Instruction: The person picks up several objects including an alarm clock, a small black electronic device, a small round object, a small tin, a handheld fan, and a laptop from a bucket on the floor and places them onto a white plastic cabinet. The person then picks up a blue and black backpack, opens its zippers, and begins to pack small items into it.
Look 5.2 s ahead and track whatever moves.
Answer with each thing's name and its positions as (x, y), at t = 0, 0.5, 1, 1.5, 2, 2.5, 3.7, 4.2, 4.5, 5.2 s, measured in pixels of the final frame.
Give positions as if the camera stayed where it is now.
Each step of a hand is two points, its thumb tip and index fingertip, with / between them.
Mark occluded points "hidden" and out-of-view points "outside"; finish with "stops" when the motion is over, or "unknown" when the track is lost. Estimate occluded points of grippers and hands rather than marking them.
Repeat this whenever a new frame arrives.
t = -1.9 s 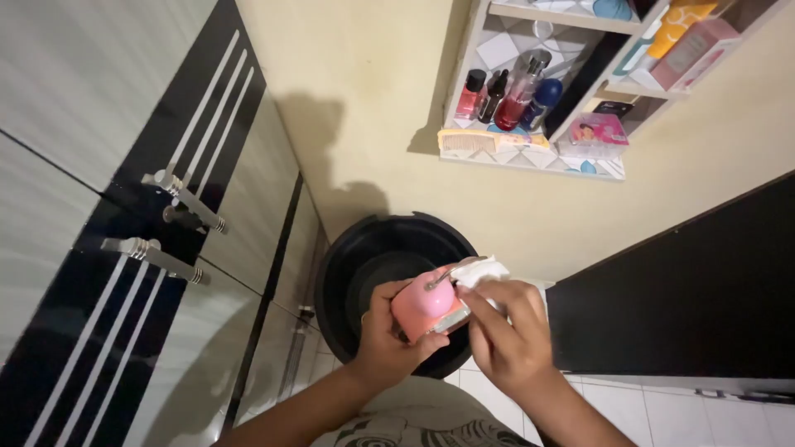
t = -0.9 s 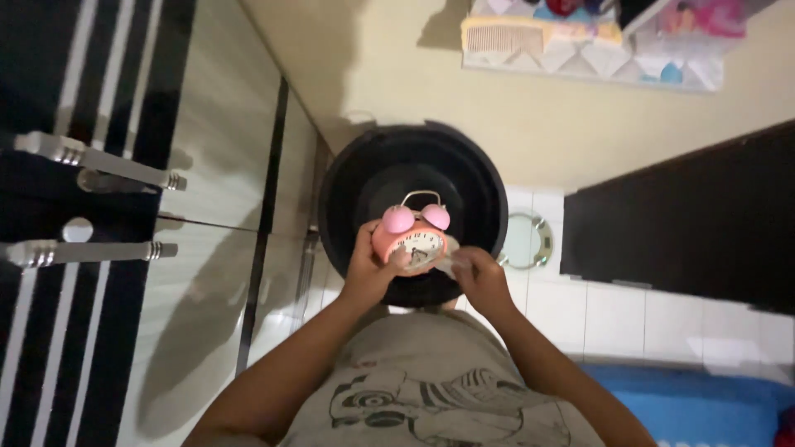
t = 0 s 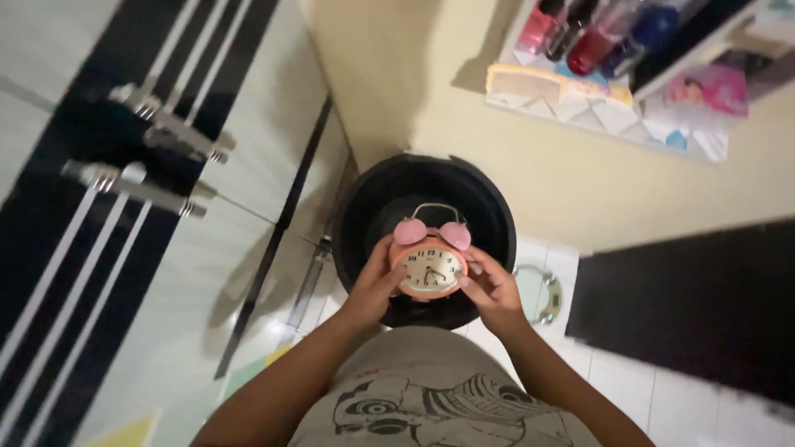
pink twin-bell alarm clock: (429, 266) (384, 335) outside outside outside hidden outside hidden hidden hidden
left hand: (404, 271)/(405, 237) (361, 370)/(336, 330) outside outside outside unknown
right hand: (456, 279)/(461, 245) (417, 327)/(397, 299) outside outside outside unknown

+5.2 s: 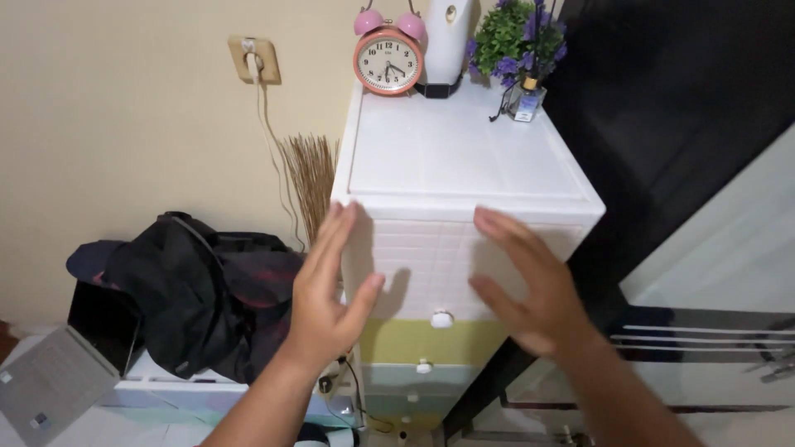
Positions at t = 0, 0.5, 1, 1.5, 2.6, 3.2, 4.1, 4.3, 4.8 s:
left hand: (382, 273)/(357, 212) (341, 441)/(340, 375) outside outside outside outside outside outside outside
right hand: (475, 278)/(478, 224) outside/(468, 398) outside outside outside outside outside outside outside

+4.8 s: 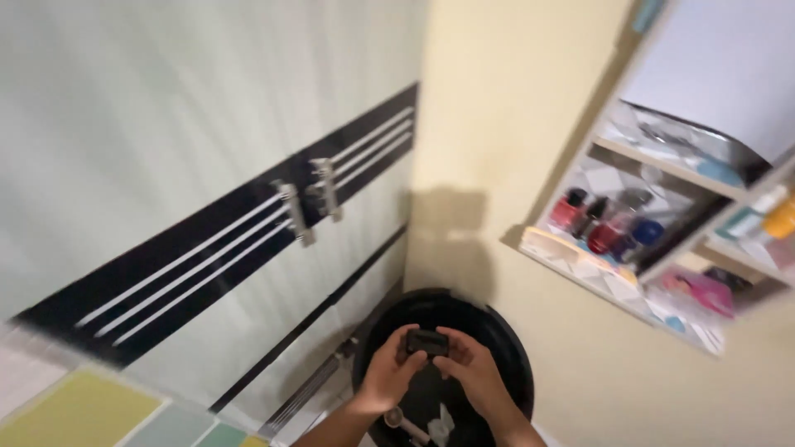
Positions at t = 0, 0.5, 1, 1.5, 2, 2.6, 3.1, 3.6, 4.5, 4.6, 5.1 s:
small black rectangular device: (427, 341) (282, 413) outside outside outside outside outside outside stops
left hand: (423, 351)/(419, 330) (277, 430)/(265, 402) outside outside outside outside outside outside outside outside outside
right hand: (434, 357)/(437, 332) (300, 425)/(294, 390) outside outside outside outside outside outside outside outside outside

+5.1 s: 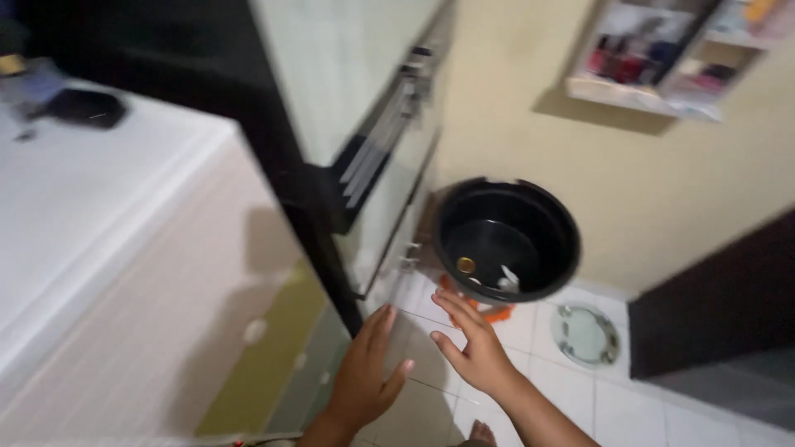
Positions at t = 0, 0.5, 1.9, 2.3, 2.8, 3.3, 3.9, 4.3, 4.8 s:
small round black disc: hidden hidden hidden hidden (524, 258) (520, 258) (545, 212) (536, 198) (456, 238)
left hand: (408, 361)/(392, 310) (584, 335)/(575, 286) (494, 234)/(487, 218) (511, 259)/(506, 252) (517, 261)/(515, 259) (515, 255)/(512, 255) (538, 215)/(534, 207) (551, 208)/(525, 188) (482, 243)/(445, 226)
right hand: (434, 334)/(434, 298) (634, 341)/(641, 309) (537, 257)/(541, 246) (526, 265)/(533, 267) (524, 263)/(528, 259) (522, 256)/(526, 257) (552, 215)/(550, 211) (543, 193)/(533, 188) (469, 233)/(447, 223)

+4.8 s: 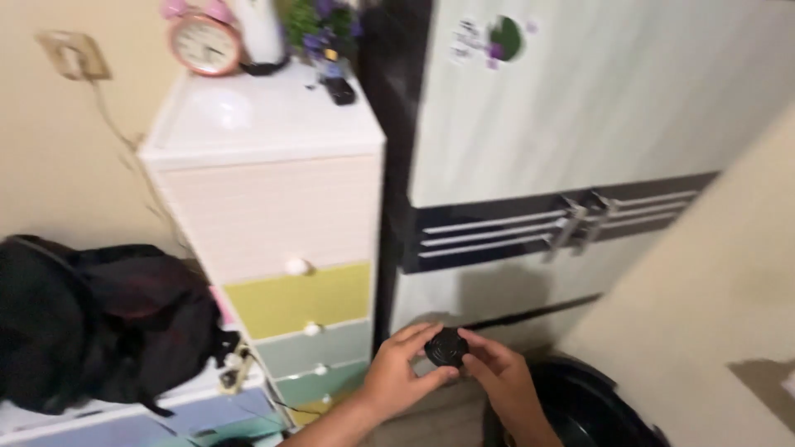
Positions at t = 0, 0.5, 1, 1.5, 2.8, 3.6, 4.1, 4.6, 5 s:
small round black disc: (446, 348) (297, 238) (312, 145) (328, 117) (335, 111) (335, 111) (335, 111) hidden hidden
left hand: (456, 372)/(444, 326) (300, 267)/(303, 234) (307, 169)/(312, 155) (319, 143)/(326, 135) (318, 130)/(333, 113) (277, 306)/(275, 249) (424, 388)/(441, 323) outside outside/(677, 418)
right hand: (464, 358)/(459, 334) (325, 262)/(319, 250) (324, 160)/(320, 148) (343, 138)/(338, 129) (359, 173)/(357, 146) (316, 297)/(332, 256) (460, 393)/(490, 350) outside outside

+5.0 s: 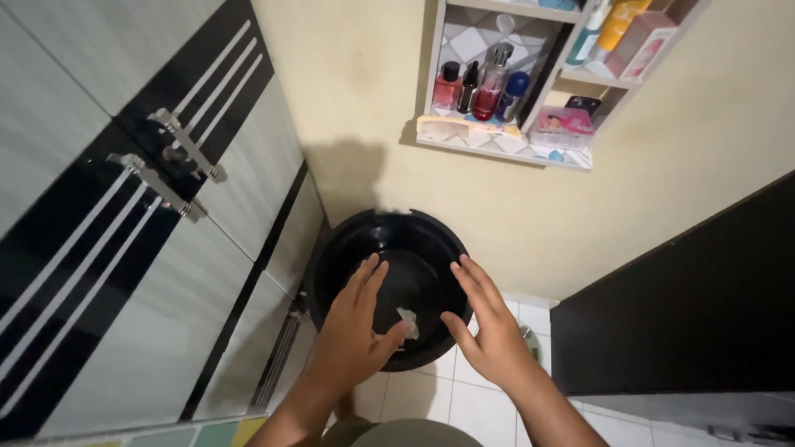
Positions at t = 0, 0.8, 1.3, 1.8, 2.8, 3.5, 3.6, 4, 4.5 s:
small brown tin with yellow rim: (362, 310) (362, 310) (362, 310) (364, 313) (381, 284) (370, 278) (357, 290) (261, 409) outside
left hand: (409, 322)/(385, 265) (356, 234)/(347, 197) (355, 288)/(345, 279) (353, 309)/(355, 316) (367, 281)/(373, 276) (373, 294)/(356, 272) (361, 307)/(339, 285) (275, 429)/(239, 412) outside
right hand: (446, 314)/(454, 265) (387, 249)/(396, 217) (388, 288)/(391, 266) (375, 312)/(379, 301) (379, 292)/(384, 272) (371, 296)/(367, 258) (362, 311)/(352, 271) (278, 424)/(241, 394) outside

